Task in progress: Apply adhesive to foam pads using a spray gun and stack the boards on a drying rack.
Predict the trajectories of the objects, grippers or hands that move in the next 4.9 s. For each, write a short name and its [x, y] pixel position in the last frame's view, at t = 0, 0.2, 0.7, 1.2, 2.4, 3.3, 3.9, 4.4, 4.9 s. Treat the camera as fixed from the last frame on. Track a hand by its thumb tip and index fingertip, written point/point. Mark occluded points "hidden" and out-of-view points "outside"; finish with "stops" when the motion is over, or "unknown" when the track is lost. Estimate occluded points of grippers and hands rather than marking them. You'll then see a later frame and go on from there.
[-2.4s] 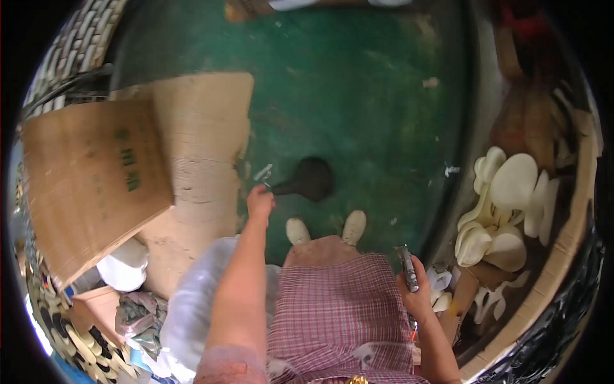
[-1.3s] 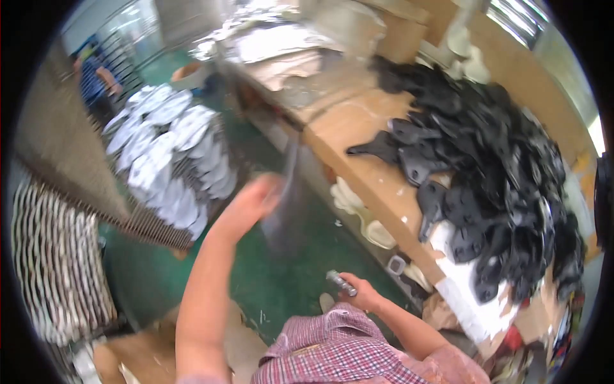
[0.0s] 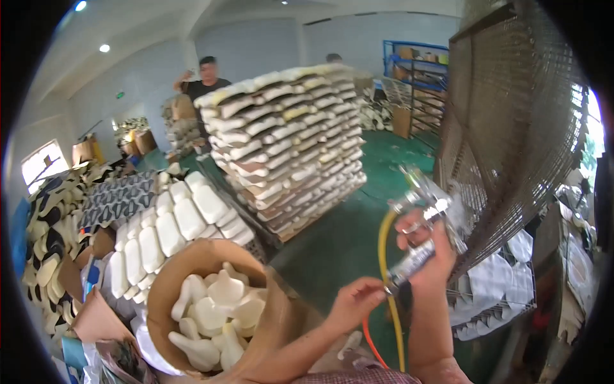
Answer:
metal spray gun: [427, 211] [394, 142] [370, 121] [384, 115] hidden [299, 33] [267, 33] [248, 33] [247, 35]
orange and yellow hoses: [386, 326] [369, 236] [350, 174] [355, 145] [324, 229] [309, 99] [267, 98] [268, 100] [269, 103]
left hand: [379, 293]/[382, 282] [346, 204]/[355, 205] [351, 154]/[350, 153] [362, 132]/[373, 136] [303, 224]/[315, 223] [289, 95]/[288, 96] [236, 98]/[234, 96] [257, 98]/[250, 102] [257, 102]/[251, 106]
right hand: [443, 217]/[419, 209] [411, 131]/[388, 126] [375, 118]/[364, 116] [387, 113]/[381, 113] [304, 55]/[304, 61] [301, 34]/[298, 39] [266, 34]/[265, 39] [247, 37]/[247, 38] [248, 37]/[247, 40]

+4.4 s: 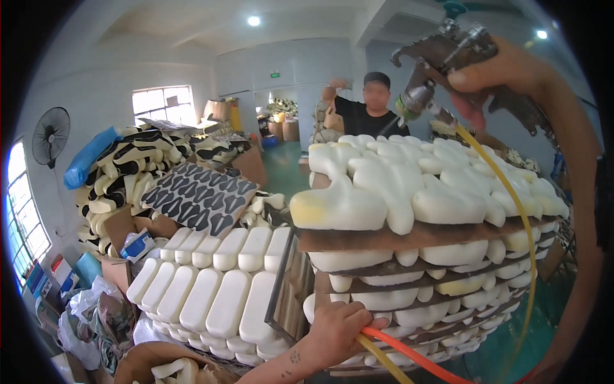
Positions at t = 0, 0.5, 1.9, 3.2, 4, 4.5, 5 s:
metal spray gun: [456, 65] [462, 71] [534, 118] [572, 149] [585, 162] [578, 148] [587, 164]
orange and yellow hoses: [398, 357] [390, 374] [429, 372] [496, 353] [511, 364] [527, 339] [552, 340]
left hand: [382, 322]/[359, 325] [373, 339]/[350, 342] [420, 348]/[400, 352] [483, 343]/[477, 346] [492, 360]/[485, 359] [522, 331]/[521, 329] [533, 323]/[529, 326]
right hand: [451, 83]/[446, 86] [470, 89]/[459, 104] [537, 144]/[539, 145] [570, 163]/[570, 167] [584, 177]/[581, 174] [577, 161]/[575, 161] [584, 173]/[584, 176]

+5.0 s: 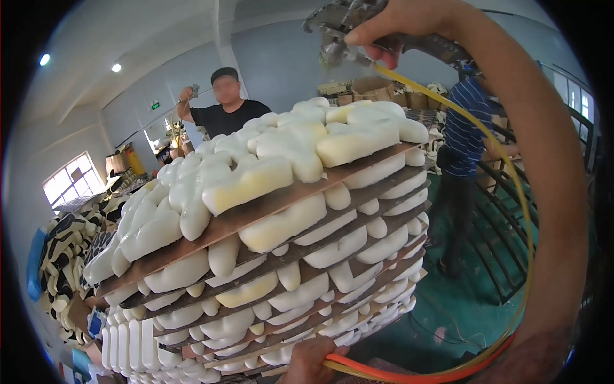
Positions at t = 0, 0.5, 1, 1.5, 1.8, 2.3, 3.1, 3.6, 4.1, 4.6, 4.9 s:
metal spray gun: [350, 24] [351, 47] [374, 20] [417, 14] [440, 35] [426, 29] [433, 39] [405, 39] [359, 37] [359, 37] [366, 33]
orange and yellow hoses: [413, 376] [421, 355] [435, 335] [441, 327] [443, 328] [447, 335] [448, 332] [446, 313] [451, 270] [466, 267] [475, 269]
left hand: [343, 352]/[332, 357] [358, 340]/[344, 346] [365, 325]/[359, 327] [373, 324]/[373, 321] [373, 325]/[373, 322] [379, 325]/[377, 322] [385, 331]/[379, 328] [379, 320]/[375, 315] [371, 288]/[370, 285] [373, 293]/[373, 289] [370, 294]/[371, 291]
right hand: [352, 48]/[366, 53] [367, 50]/[376, 59] [383, 43]/[395, 47] [432, 44]/[436, 44] [450, 54]/[447, 43] [433, 52]/[439, 55] [441, 58]/[448, 60] [405, 54]/[413, 56] [359, 49]/[366, 46] [356, 49]/[363, 46] [367, 46]/[372, 33]

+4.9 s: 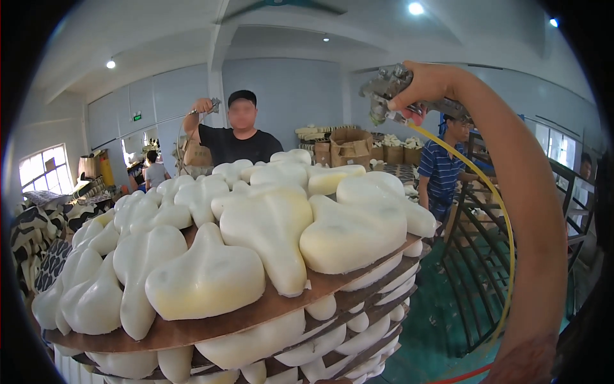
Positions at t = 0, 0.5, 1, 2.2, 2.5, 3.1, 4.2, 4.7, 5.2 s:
metal spray gun: [389, 86] [333, 91] [316, 90] [418, 101] [485, 238] outside hidden hidden hidden
orange and yellow hoses: [470, 370] [455, 363] [451, 361] [487, 347] [479, 330] outside hidden hidden hidden
right hand: [389, 105]/[394, 87] [334, 104]/[341, 101] [317, 105]/[323, 102] [415, 128]/[418, 135] [499, 258]/[474, 240] outside unknown

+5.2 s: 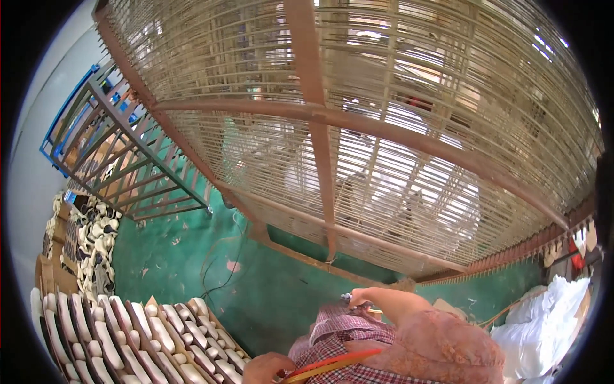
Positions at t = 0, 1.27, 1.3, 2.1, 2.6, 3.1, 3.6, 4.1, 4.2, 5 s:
metal spray gun: [349, 300] [171, 292] [171, 294] [173, 292] [179, 299] [182, 292] [186, 291] [186, 285] [186, 285] [191, 280]
orange and yellow hoses: [331, 365] [228, 326] [228, 326] [213, 334] [216, 340] [215, 318] [215, 309] [210, 307] [212, 308] [221, 311]
right hand: [348, 308]/[352, 307] [175, 295]/[176, 294] [175, 298]/[176, 297] [175, 298]/[180, 293] [184, 305]/[188, 303] [186, 299]/[189, 296] [189, 295]/[192, 292] [191, 290]/[191, 288] [185, 291]/[185, 290] [196, 288]/[198, 285]

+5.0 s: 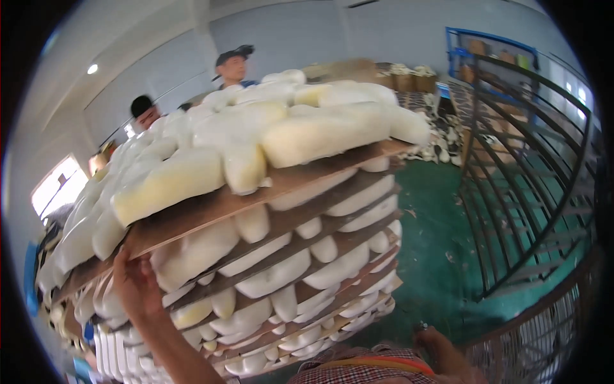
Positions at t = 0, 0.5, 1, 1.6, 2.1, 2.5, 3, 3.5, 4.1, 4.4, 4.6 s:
metal spray gun: [421, 328] [439, 332] [484, 246] [493, 200] [500, 208] [468, 220] [381, 185] [164, 197] hidden hidden hidden
orange and yellow hoses: [384, 363] [406, 360] [464, 338] [460, 275] [471, 277] [449, 295] outside outside outside outside outside
wooden board of white foam pads: [230, 154] [338, 87] [413, 29] [480, 64] [506, 91] [495, 58] hidden hidden hidden hidden hidden
left hand: [123, 252]/[130, 251] [262, 139]/[274, 130] [480, 64]/[482, 64] [546, 87]/[545, 92] [540, 121]/[537, 116] [430, 247]/[429, 240] outside outside outside outside outside
right hand: [412, 336]/[415, 336] [432, 334]/[434, 336] [475, 243]/[476, 244] [488, 195]/[491, 194] [496, 206]/[499, 204] [465, 225]/[458, 222] [413, 170]/[366, 157] [147, 169]/[140, 158] unknown

